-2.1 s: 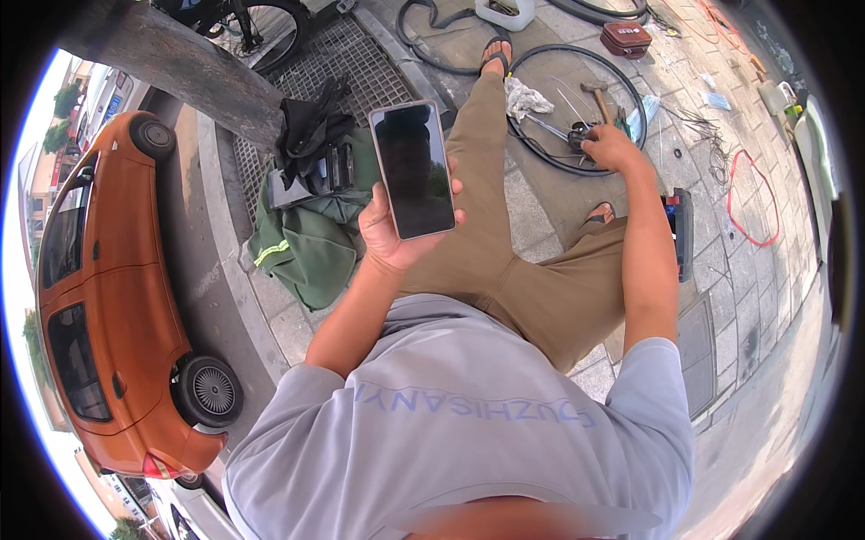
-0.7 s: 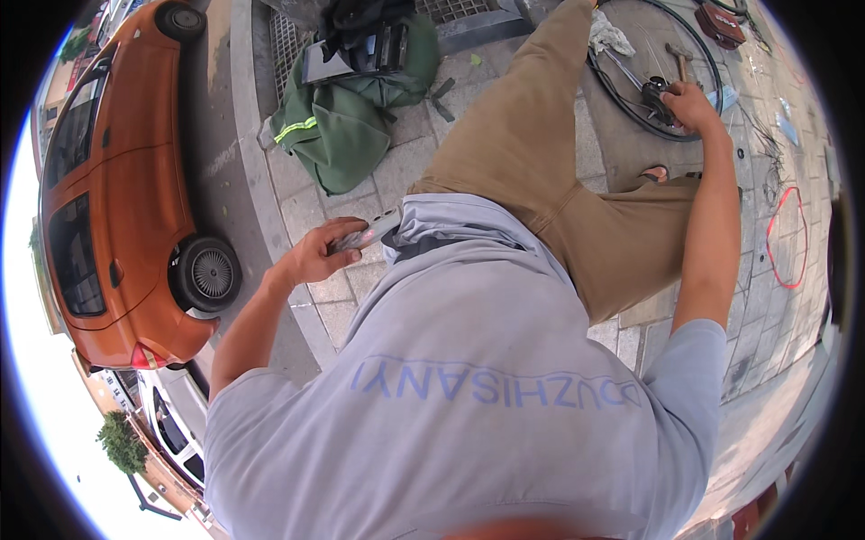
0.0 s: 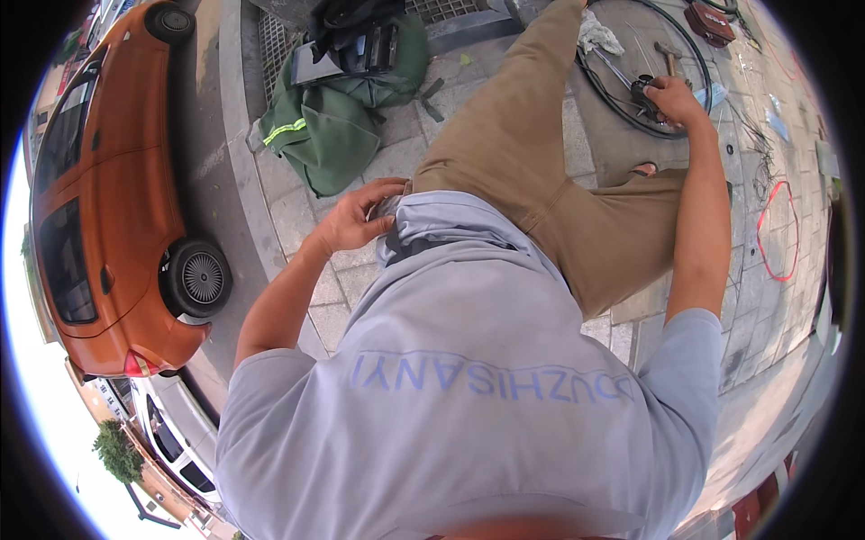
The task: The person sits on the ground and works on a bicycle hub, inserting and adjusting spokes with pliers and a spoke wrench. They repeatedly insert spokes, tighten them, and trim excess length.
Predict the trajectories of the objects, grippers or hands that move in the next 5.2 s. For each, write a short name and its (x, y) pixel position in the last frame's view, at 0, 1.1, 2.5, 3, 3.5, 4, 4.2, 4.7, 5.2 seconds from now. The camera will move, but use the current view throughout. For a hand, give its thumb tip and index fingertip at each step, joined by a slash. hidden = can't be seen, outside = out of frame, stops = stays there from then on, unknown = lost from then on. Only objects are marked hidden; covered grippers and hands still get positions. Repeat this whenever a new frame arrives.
left hand: (398, 225)/(404, 191) (384, 182)/(390, 165) (658, 163)/(658, 154) (648, 157)/(647, 148) (645, 148)/(648, 138) (640, 147)/(644, 137) (640, 150)/(643, 140) (648, 149)/(664, 168) (652, 147)/(655, 157)
right hand: (649, 90)/(651, 96) (647, 99)/(643, 92) (683, 138)/(685, 150) (671, 127)/(675, 138) (670, 137)/(673, 144) (678, 136)/(683, 143) (680, 138)/(683, 143) stops

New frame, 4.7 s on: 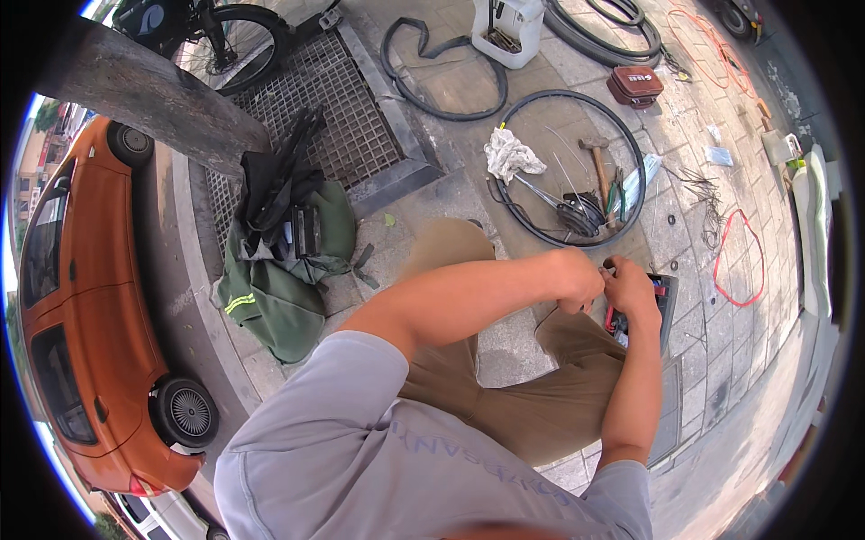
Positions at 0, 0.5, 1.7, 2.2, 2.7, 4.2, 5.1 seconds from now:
black bicycle rim: (569, 169) (569, 169) (569, 169) (569, 169) (569, 169) (550, 150) (409, 149)
left hand: (566, 301)/(588, 308) (570, 298)/(577, 302) (555, 308)/(559, 290) (592, 215)/(592, 185) (541, 105)/(541, 106) (563, 101)/(554, 104) (322, 164)/(331, 171)
right hand: (601, 273)/(609, 268) (603, 273)/(611, 263) (599, 274)/(602, 272) (601, 270)/(603, 276) (587, 250)/(581, 258) (544, 160)/(550, 171) (607, 281)/(614, 279)

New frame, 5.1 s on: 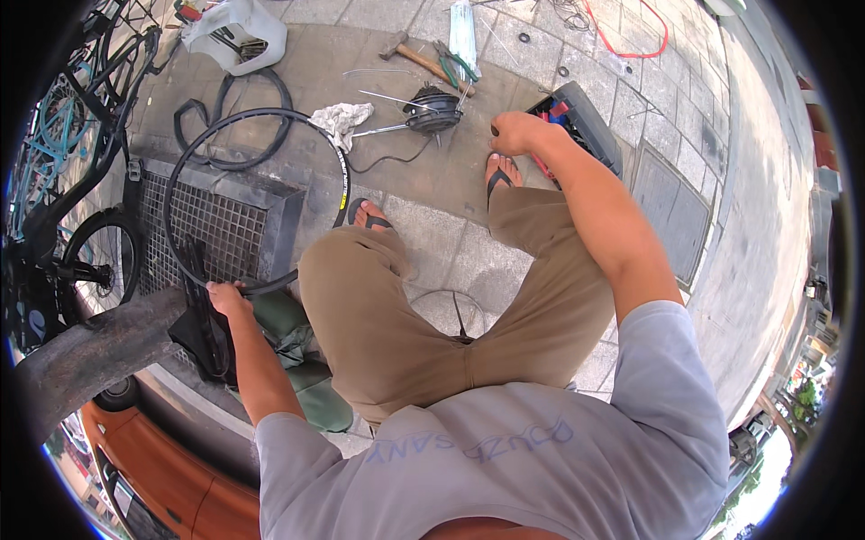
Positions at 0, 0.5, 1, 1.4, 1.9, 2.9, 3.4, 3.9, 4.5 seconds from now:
left hand: (211, 282)/(223, 278) (221, 283)/(232, 275) (200, 148)/(211, 132) (507, 300)/(507, 281) (439, 357)/(414, 337) (411, 131)/(383, 135) (414, 129)/(388, 127) (395, 122)/(401, 127) (402, 102)/(394, 109)
right hand: (494, 145)/(502, 136) (420, 195)/(426, 184) (432, 287)/(434, 277) (415, 287)/(420, 276) (424, 261)/(432, 247) (434, 131)/(437, 94) (431, 130)/(438, 94) (437, 131)/(446, 100) (428, 132)/(446, 116)

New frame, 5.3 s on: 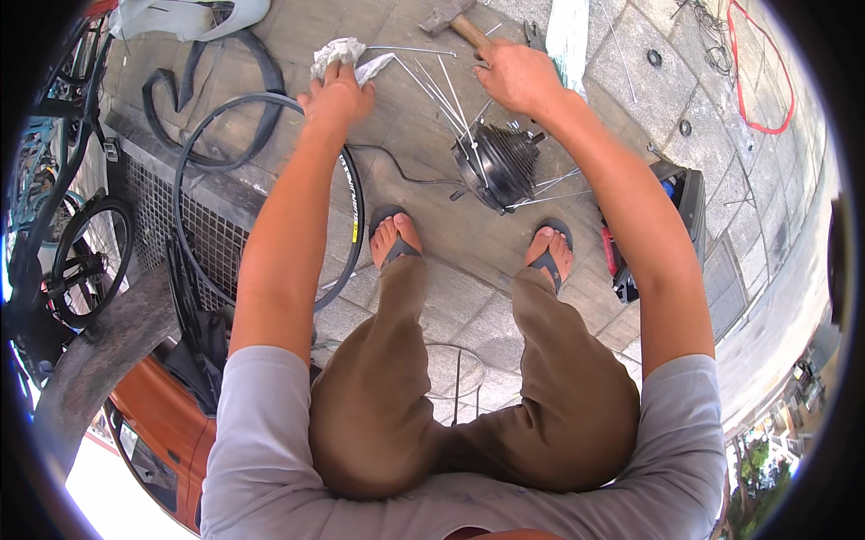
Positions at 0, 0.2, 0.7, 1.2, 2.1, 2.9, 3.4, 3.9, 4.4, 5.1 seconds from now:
white rag: (346, 59) (351, 57) (368, 76) stops
bent silver spoke: (409, 50) (409, 50) (409, 49) (408, 51) (549, 185) (556, 212) (554, 198) (544, 195) (532, 199) (534, 197)
left hand: (369, 86)/(346, 64) (386, 115)/(368, 91) (411, 144)/(406, 127) (432, 164)/(427, 144) (496, 208)/(446, 130) (487, 213)/(442, 128) (486, 214)/(443, 128) (493, 214)/(448, 132) (498, 212)/(449, 131) (504, 213)/(460, 136)
right hand: (481, 69)/(489, 65) (450, 51)/(449, 49) (441, 52)/(438, 46) (436, 59)/(441, 57) (599, 214)/(589, 201) (584, 231)/(568, 217) (577, 198)/(568, 187) (587, 196)/(568, 184) (580, 199)/(566, 192) (595, 197)/(576, 187)

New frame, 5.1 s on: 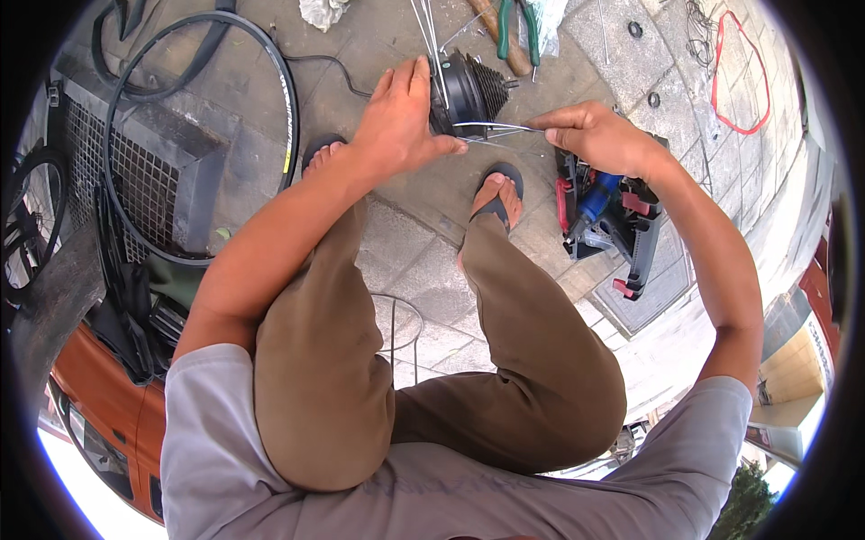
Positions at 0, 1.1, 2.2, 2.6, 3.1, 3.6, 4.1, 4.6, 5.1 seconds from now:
bent silver spoke: (496, 126) (503, 124) (497, 123) (495, 122) (494, 121) (496, 121) (496, 117) (495, 110) (475, 68)
left hand: (455, 148)/(417, 61) (463, 131)/(415, 60) (457, 148)/(416, 58) (457, 148)/(415, 58) (456, 147)/(415, 57) (456, 147)/(416, 58) (456, 150)/(414, 59) (458, 149)/(412, 60) (457, 98)/(442, 61)

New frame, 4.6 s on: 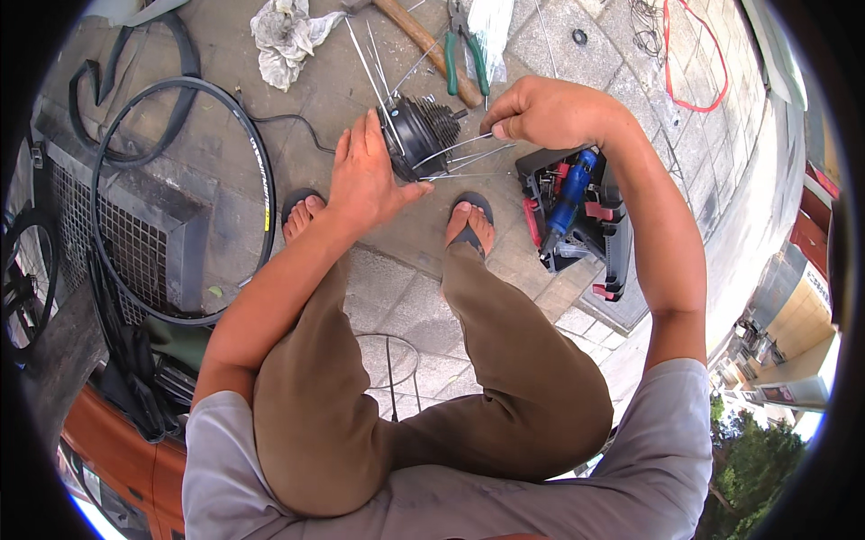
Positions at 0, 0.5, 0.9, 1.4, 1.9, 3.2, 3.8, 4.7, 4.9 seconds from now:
bent silver spoke: (451, 147) (428, 112) (366, 128) (359, 148) (307, 118) (317, 443) (331, 452) (314, 387) (317, 362)
green-handled pliers: (464, 49) (464, 49) (464, 49) (463, 50) (548, 88) (577, 308) (578, 262) (518, 205) (521, 192)
left hand: (423, 188)/(370, 109) (414, 144)/(397, 110) (352, 98)/(374, 86) (353, 114)/(360, 88) (324, 118)/(334, 55) (374, 505)/(376, 370) (397, 515)/(427, 396) (479, 374)/(399, 278) (465, 315)/(400, 229)
right hand: (500, 135)/(489, 129) (485, 154)/(471, 160) (485, 62)/(493, 66) (474, 64)/(490, 62) (554, 160)/(530, 111) (582, 359)/(579, 338) (583, 339)/(585, 289) (543, 267)/(556, 224) (546, 248)/(562, 211)

